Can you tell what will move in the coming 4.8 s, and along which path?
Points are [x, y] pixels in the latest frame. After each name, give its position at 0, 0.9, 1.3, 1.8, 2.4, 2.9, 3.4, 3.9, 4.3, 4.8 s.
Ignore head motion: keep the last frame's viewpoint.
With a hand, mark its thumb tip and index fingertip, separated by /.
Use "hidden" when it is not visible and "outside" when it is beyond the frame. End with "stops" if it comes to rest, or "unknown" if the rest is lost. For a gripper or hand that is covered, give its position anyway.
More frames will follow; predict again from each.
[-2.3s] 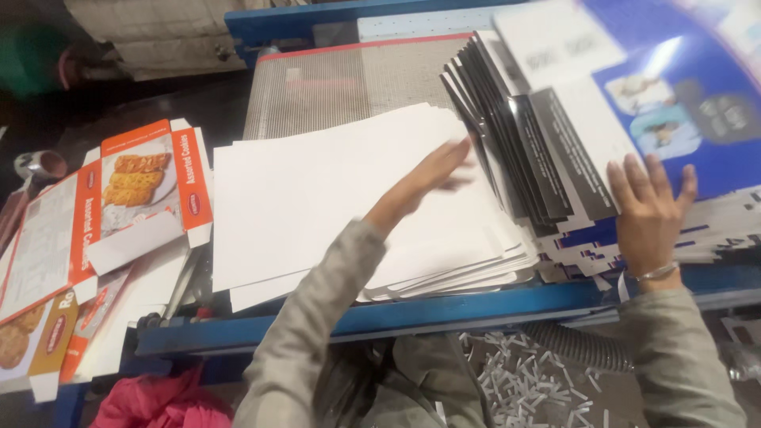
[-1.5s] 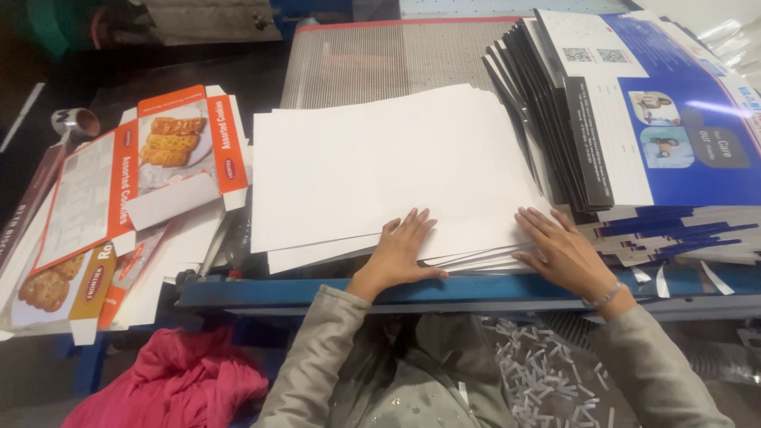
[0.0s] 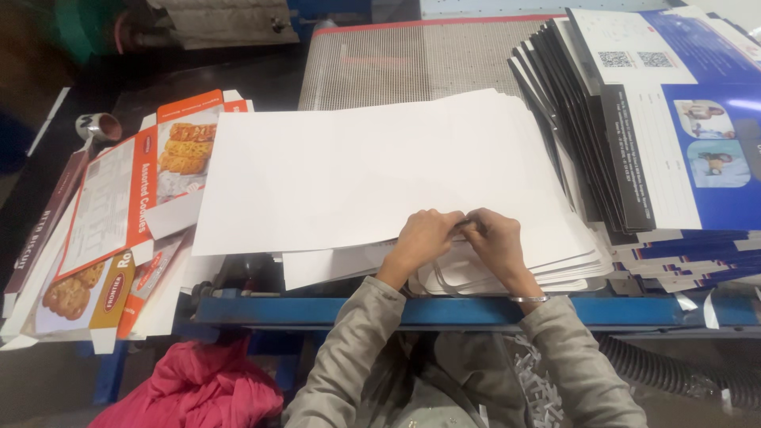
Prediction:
left hand: [459, 229]/[461, 223] [462, 224]/[466, 219] [452, 217]/[458, 209] [459, 221]/[466, 213] [461, 224]/[461, 219] [481, 222]/[478, 219] [472, 216]/[456, 201] [461, 205]/[457, 182] [472, 217]/[463, 180] [379, 205]/[369, 182]
right hand: [470, 222]/[469, 216] [467, 219]/[476, 216] [497, 228]/[500, 221] [468, 215]/[472, 212] [708, 350]/[729, 342] [481, 231]/[485, 222] [482, 226]/[485, 228] [442, 220]/[440, 182] [443, 169]/[451, 144] [442, 183]/[451, 160]

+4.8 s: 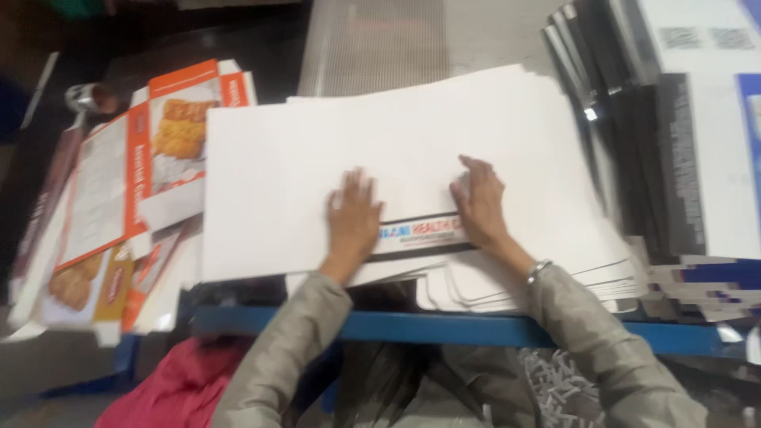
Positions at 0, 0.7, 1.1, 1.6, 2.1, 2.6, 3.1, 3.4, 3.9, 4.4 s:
blue and white printed folder: [363, 184] [364, 198] [371, 199] [376, 267] [479, 79] outside outside outside stops
blue and white printed folder: hidden hidden hidden hidden [439, 221] [439, 221] [439, 221] [439, 221] [440, 226] [393, 190]
left hand: [381, 204]/[370, 178] [392, 219]/[382, 192] [454, 255]/[431, 212] [393, 228]/[402, 217] [212, 33]/[246, 25] [726, 267]/[710, 216] [569, 390]/[556, 332] [537, 417]/[528, 361] outside [422, 225]/[405, 225]
right hand: [453, 183]/[463, 156] [498, 197]/[487, 170] [476, 248]/[476, 223] [549, 221]/[537, 224] [521, 307]/[552, 335] outside [734, 237]/[733, 206] [651, 257]/[655, 221] [528, 297]/[533, 268] [500, 229]/[504, 224]

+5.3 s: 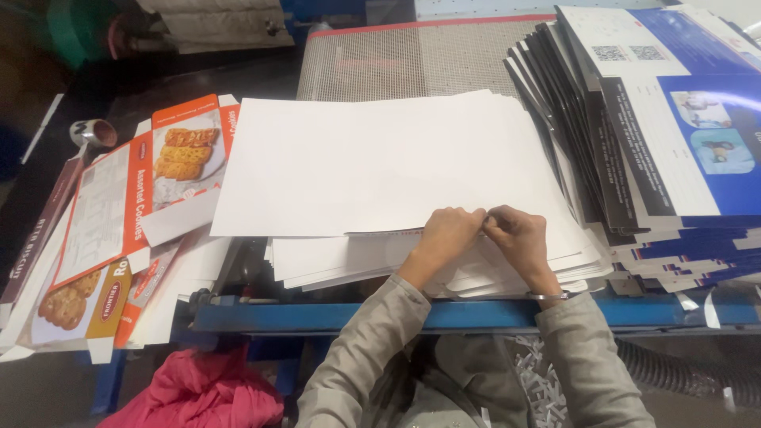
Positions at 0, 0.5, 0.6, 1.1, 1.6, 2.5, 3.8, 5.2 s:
left hand: [478, 224]/[476, 219] [484, 221]/[478, 218] [484, 219]/[478, 218] [482, 229]/[482, 223] [477, 209]/[469, 211] [477, 209]/[471, 207] [464, 217]/[458, 176] [442, 249]/[420, 199]
right hand: [487, 221]/[488, 214] [494, 218]/[493, 210] [491, 218]/[490, 209] [490, 221]/[495, 217] [662, 306]/[678, 309] [474, 223]/[475, 213] [444, 164]/[453, 146] [474, 237]/[467, 218]

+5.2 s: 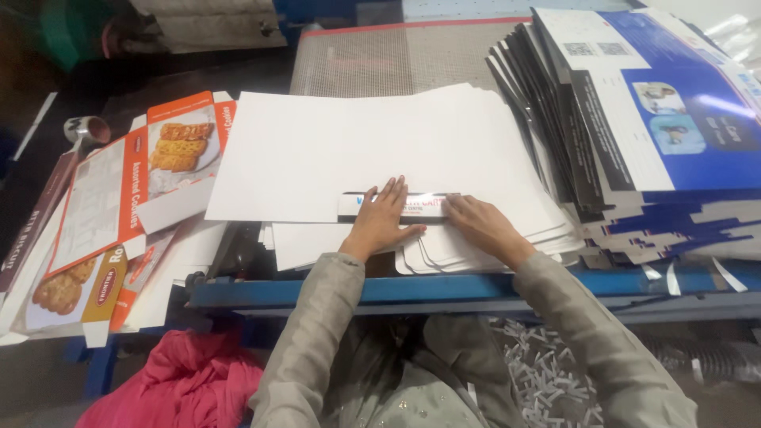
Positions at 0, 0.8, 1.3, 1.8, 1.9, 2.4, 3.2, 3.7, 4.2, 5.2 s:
blue and white printed folder: [351, 158] [352, 171] [333, 40] [702, 62] [689, 72] [638, 105] stops
blue and white printed folder: hidden hidden [398, 180] [398, 180] [398, 180] [398, 180] [391, 177] [324, 159] [319, 147] [318, 145]
left hand: [425, 232]/[405, 186] [413, 218]/[412, 208] [203, 66]/[205, 41] [535, 62]/[536, 65] [515, 126]/[518, 128] [440, 230]/[425, 207] [432, 250]/[425, 229] [394, 215]/[385, 206] [432, 202]/[434, 199] [433, 199]/[438, 193]
right hand: [455, 220]/[449, 203] [460, 200]/[453, 202] [442, 237]/[462, 215] [666, 169]/[673, 144] [662, 170]/[657, 150] [628, 214]/[612, 169] [507, 225]/[507, 227] [449, 193]/[448, 187] [448, 195]/[448, 189] [447, 189]/[448, 188]

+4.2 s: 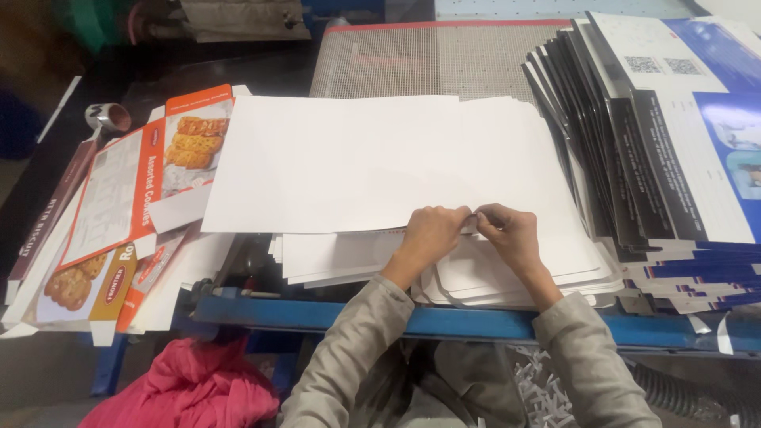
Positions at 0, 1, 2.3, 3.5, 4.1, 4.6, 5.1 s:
blue and white printed folder: [345, 163] [344, 161] [354, 178] [368, 163] [361, 180] [361, 159] [369, 157]
left hand: [460, 220]/[463, 217] [462, 217]/[468, 211] [474, 216]/[458, 211] [464, 214]/[458, 185] [375, 209]/[363, 187] [437, 218]/[426, 216] [460, 222]/[448, 223]
right hand: [479, 215]/[479, 207] [478, 208]/[479, 206] [477, 232]/[480, 230] [450, 178]/[457, 158] [433, 248]/[431, 201] [462, 227]/[460, 213] [456, 224]/[458, 220]

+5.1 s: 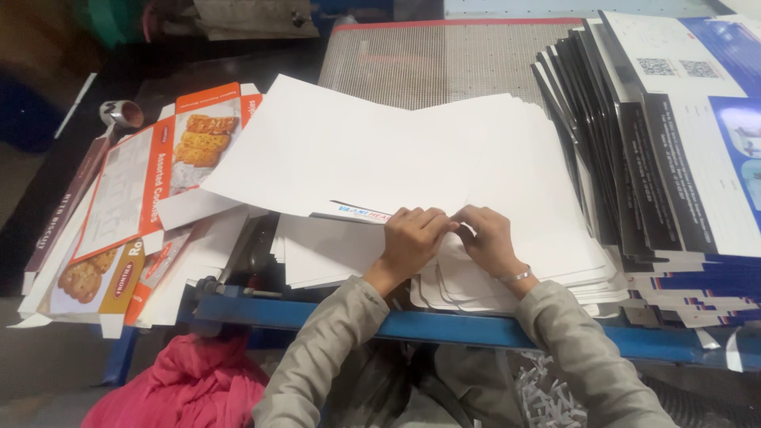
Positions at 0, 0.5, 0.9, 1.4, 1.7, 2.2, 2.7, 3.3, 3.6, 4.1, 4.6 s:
blue and white printed folder: [363, 158] [371, 169] [381, 180] [421, 76] [757, 155] outside [720, 140] [735, 148] stops
stack of white die-cut sheets: [440, 202] [440, 202] [440, 202] [440, 202] [440, 202] [440, 202] [440, 202] [440, 202] [423, 199] [421, 194] [421, 192]
left hand: [456, 224]/[444, 225] [440, 223]/[427, 235] [371, 225]/[364, 216] [264, 79]/[273, 65] [527, 16]/[576, 24] [599, 115]/[583, 130] [454, 219]/[447, 210] [480, 310]/[466, 241] [457, 289]/[446, 247] [420, 269]/[393, 260] [432, 276]/[406, 246]
right hand: [455, 225]/[456, 222] [438, 239]/[442, 232] [461, 209]/[468, 214] [464, 267]/[452, 254] [560, 324]/[595, 284] [759, 217]/[723, 181] [740, 244]/[705, 200] [529, 287]/[538, 244] [521, 277]/[528, 262] [623, 275]/[629, 276] [599, 273]/[616, 269]

